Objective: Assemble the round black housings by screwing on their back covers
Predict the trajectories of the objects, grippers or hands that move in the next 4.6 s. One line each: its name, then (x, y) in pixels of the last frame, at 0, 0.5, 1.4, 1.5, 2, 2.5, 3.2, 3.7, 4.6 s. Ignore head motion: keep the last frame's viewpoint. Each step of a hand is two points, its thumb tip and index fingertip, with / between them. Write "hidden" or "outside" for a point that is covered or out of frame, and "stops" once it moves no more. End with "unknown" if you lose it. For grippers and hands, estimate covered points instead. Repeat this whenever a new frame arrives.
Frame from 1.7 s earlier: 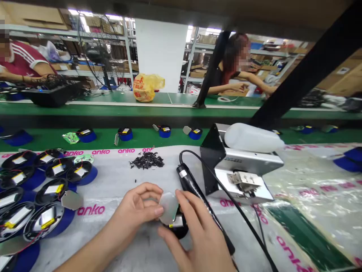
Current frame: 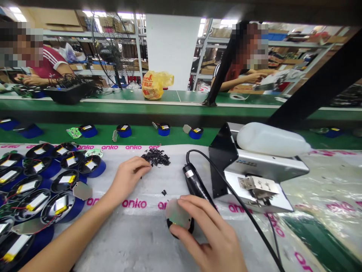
round black and blue housing with battery: (180, 224) (180, 224) (181, 223) (181, 223) (182, 222) (179, 222) (182, 222) (174, 219) (175, 219)
grey-backed circuit board: (178, 214) (168, 208) (166, 208) (170, 212) (192, 229) (189, 234) (192, 233) (183, 224) (179, 217)
left hand: (151, 168)/(152, 169) (163, 197)/(164, 194) (164, 201)/(165, 198) (165, 206)/(168, 197) (189, 248)/(192, 206) (183, 225)/(190, 206) (188, 215)/(189, 209) (180, 229)/(189, 209) (179, 229)/(189, 204)
right hand: (179, 223)/(178, 205) (171, 214)/(170, 201) (173, 218)/(167, 203) (179, 221)/(169, 199) (194, 237)/(192, 216) (189, 240)/(192, 219) (192, 240)/(193, 219) (186, 235)/(177, 217) (185, 233)/(175, 226)

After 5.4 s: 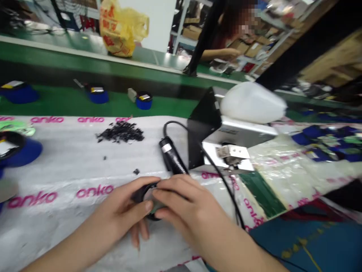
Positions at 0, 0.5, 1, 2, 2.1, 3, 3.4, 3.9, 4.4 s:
round black back cover: hidden (253, 128) (342, 200) hidden hidden (183, 211) (164, 210) (152, 206) (153, 204)
right hand: (155, 215)/(148, 200) (263, 122)/(264, 116) (328, 219)/(331, 207) (190, 224)/(166, 193) (182, 228)/(164, 196) (178, 225)/(176, 185) (164, 228)/(159, 187) (156, 224)/(151, 190) (157, 219)/(152, 184)

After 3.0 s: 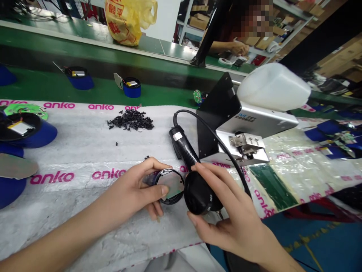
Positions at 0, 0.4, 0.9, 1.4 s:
round black back cover: (201, 193) (182, 191) (168, 187) (169, 186)
left hand: (175, 185)/(171, 173) (174, 186)/(173, 175) (158, 186)/(172, 166) (162, 197)/(176, 172)
right hand: (194, 207)/(195, 166) (181, 207)/(178, 168) (172, 205)/(167, 173) (173, 200)/(167, 167)

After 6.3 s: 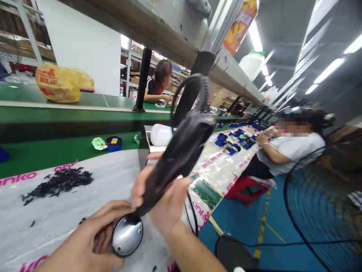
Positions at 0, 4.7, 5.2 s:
black electric screwdriver: (176, 160) hidden (181, 190)

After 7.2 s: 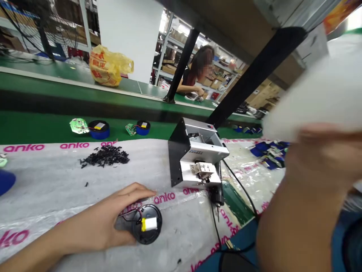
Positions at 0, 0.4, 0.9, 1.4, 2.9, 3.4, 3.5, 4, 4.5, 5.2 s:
white plastic squeeze bottle: (320, 94) (209, 131) stops
round black and blue housing with battery: (146, 224) (145, 221) (145, 221) (145, 221) (145, 221) (145, 221) (145, 221) (142, 217) (142, 218) (144, 215)
grey-backed circuit board: (123, 224) (126, 209) (142, 195) (155, 200) (137, 206) (138, 206) (138, 204) (155, 210) (157, 225) (155, 228)
left hand: (136, 240)/(157, 199) (125, 208)/(134, 194) (139, 203)/(135, 184) (116, 177)/(118, 174) (129, 206)/(128, 199) (132, 202)/(131, 192) (133, 201)/(132, 188) (150, 238)/(156, 199) (146, 217)/(153, 197) (150, 205)/(152, 198)
right hand: (253, 117)/(281, 74) (205, 145)/(203, 120) (149, 186)/(139, 189) (154, 186)/(144, 190) (144, 209)/(131, 197) (140, 215)/(131, 194) (144, 211)/(132, 192) (155, 215)/(146, 200) (155, 234)/(154, 214) (153, 240)/(150, 215)

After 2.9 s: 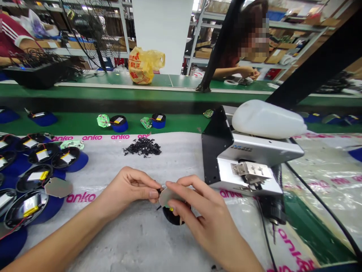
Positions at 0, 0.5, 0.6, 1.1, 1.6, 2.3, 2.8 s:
round black and blue housing with battery: (174, 212) (174, 212) (174, 212) (173, 208) (173, 209) (176, 207) (171, 204)
grey-backed circuit board: (169, 197) (170, 197) (170, 195) (186, 205) (189, 222) (186, 224) (176, 207)
left hand: (161, 195)/(160, 188) (163, 192)/(163, 182) (164, 191)/(164, 179) (181, 232)/(187, 194) (178, 210)/(185, 192) (182, 199)/(183, 192) (178, 206)/(184, 189)
right hand: (175, 201)/(163, 187) (171, 206)/(162, 184) (176, 204)/(164, 183) (186, 210)/(177, 193) (186, 229)/(185, 209) (185, 234)/(181, 209) (180, 220)/(173, 205)

